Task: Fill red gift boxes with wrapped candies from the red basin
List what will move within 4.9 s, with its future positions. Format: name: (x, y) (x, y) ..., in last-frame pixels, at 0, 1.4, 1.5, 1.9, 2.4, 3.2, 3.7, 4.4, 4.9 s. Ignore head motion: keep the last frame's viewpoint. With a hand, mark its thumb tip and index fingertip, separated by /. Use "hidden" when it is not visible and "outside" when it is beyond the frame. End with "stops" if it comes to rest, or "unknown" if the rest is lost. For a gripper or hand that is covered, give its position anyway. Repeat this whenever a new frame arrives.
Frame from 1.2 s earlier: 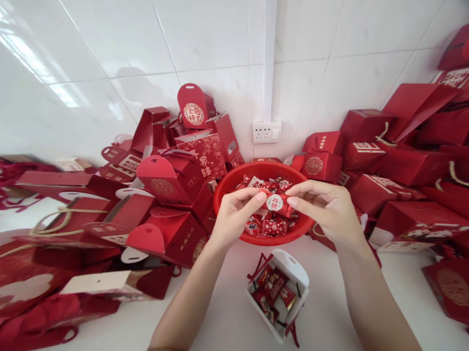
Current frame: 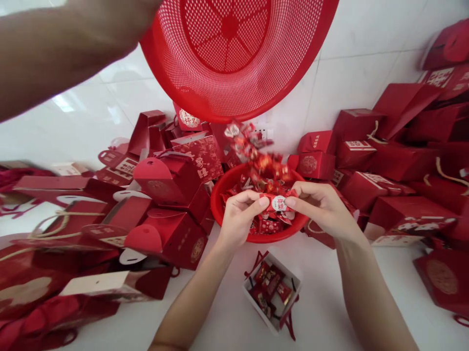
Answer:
red wrapped candy with round white label: (279, 203) (274, 292) (274, 292) (274, 292) hidden hidden hidden hidden hidden
left hand: (270, 200)/(265, 206) (263, 277)/(272, 278) (261, 285)/(269, 283) (251, 295)/(260, 269) (264, 320)/(276, 286) (264, 274)/(264, 277) (261, 271)/(256, 258) (257, 273)/(257, 243) (262, 252)/(270, 222)
right hand: (283, 200)/(292, 212) (289, 292)/(284, 282) (294, 306)/(287, 280) (295, 304)/(287, 288) (287, 285)/(289, 254) (289, 280)/(289, 281) (294, 298)/(301, 289) (295, 290)/(273, 248) (263, 295)/(250, 227)

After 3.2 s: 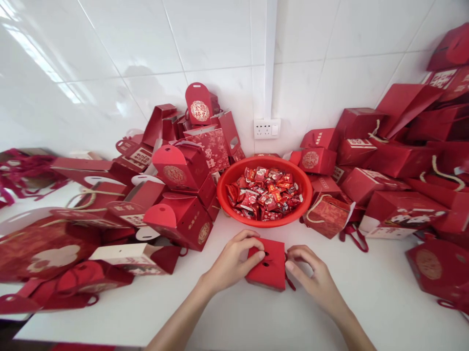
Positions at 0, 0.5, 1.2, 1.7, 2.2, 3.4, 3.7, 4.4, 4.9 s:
red gift box with white lining and red cord handles: (267, 263) (266, 263) (267, 262) (264, 258) (249, 260) (249, 255) (242, 260) hidden (75, 124)
left hand: (264, 253)/(264, 256) (262, 251)/(258, 240) (260, 242)/(260, 220) (264, 227)/(272, 202) (250, 201)/(244, 179) (262, 224)/(263, 208) (255, 217)/(256, 207) (167, 174)/(156, 152) (64, 65)/(40, 39)
right hand: (286, 259)/(287, 261) (290, 270)/(297, 266) (291, 255)/(273, 226) (264, 256)/(254, 205) (272, 226)/(271, 188) (252, 230)/(249, 223) (239, 248)/(237, 214) (267, 254)/(263, 197) (272, 231)/(268, 191)

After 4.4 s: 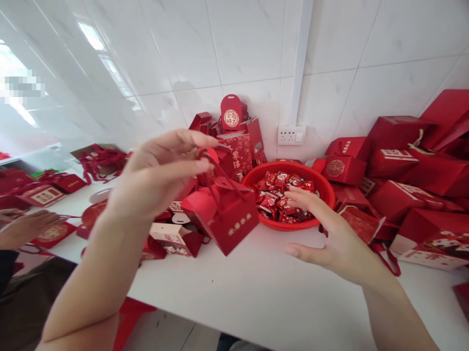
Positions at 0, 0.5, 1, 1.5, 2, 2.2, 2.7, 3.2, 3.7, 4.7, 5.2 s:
red gift box with white lining and red cord handles: (229, 214) (154, 128) (169, 152) (173, 155) (173, 157) (173, 157) (180, 151) stops
left hand: (214, 165)/(210, 149) (146, 86)/(137, 70) (169, 128)/(168, 118) (174, 141)/(177, 138) (176, 152)/(171, 149) (172, 154)/(174, 151) unknown
right hand: (284, 246)/(284, 196) (290, 227)/(289, 192) (292, 222)/(287, 201) (291, 223)/(285, 206) (300, 220)/(294, 202) (309, 215)/(304, 198) (340, 204)/(334, 190) (373, 193)/(370, 180) (365, 206)/(361, 198) (358, 210)/(360, 203) (368, 221)/(362, 216)

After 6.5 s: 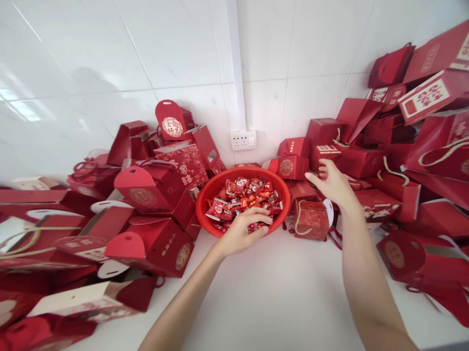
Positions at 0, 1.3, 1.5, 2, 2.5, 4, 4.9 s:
red gift box with gold emblem and red cord handles: (293, 168) (264, 242) (252, 290) (244, 284) (239, 282) (247, 285) (241, 284)
left hand: (268, 227)/(274, 225) (248, 233)/(246, 213) (245, 252)/(245, 245) (238, 248)/(237, 255) (234, 267)/(239, 259) (229, 303)/(237, 273) (229, 309)/(227, 250)
right hand: (304, 173)/(315, 161) (291, 274)/(274, 209) (279, 307)/(253, 242) (254, 267)/(254, 262) (248, 270)/(251, 268) (263, 261)/(261, 262) (258, 278)/(247, 276)

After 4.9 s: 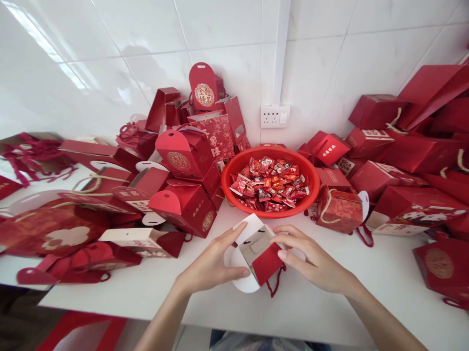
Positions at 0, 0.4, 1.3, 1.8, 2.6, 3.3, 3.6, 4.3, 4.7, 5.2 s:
bunch of red and yellow wrapped candies: hidden hidden hidden hidden hidden (270, 180) (285, 171) (277, 179) stops
left hand: (248, 271)/(250, 222) (250, 274)/(251, 227) (246, 245)/(247, 220) unknown
right hand: (279, 251)/(268, 248) (281, 272)/(280, 265) (298, 200)/(294, 196) (275, 175)/(274, 176) (271, 201)/(261, 179) (272, 177)/(270, 175) (286, 166)/(283, 165) (274, 177)/(275, 167) (276, 176)/(277, 173) (280, 171)/(282, 170)

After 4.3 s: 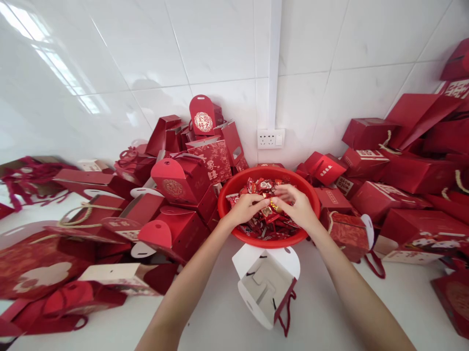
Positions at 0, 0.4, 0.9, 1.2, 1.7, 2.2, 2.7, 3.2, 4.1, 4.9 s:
left hand: (271, 201)/(260, 212) (255, 221)/(249, 222) (251, 221)/(264, 213) (249, 205)/(257, 199) (264, 221)/(268, 217) (260, 196)/(260, 197) (264, 191)/(263, 191) (249, 201)/(253, 200) (265, 188)/(251, 204) (268, 181)/(264, 199)
right hand: (273, 201)/(274, 189) (274, 200)/(275, 197) (279, 195)/(281, 193) (280, 196)/(282, 193) (282, 196)/(282, 192) (283, 191)/(280, 190) (276, 198)/(274, 195) (290, 186)/(289, 183) (284, 188)/(286, 189) (278, 197)/(283, 189)

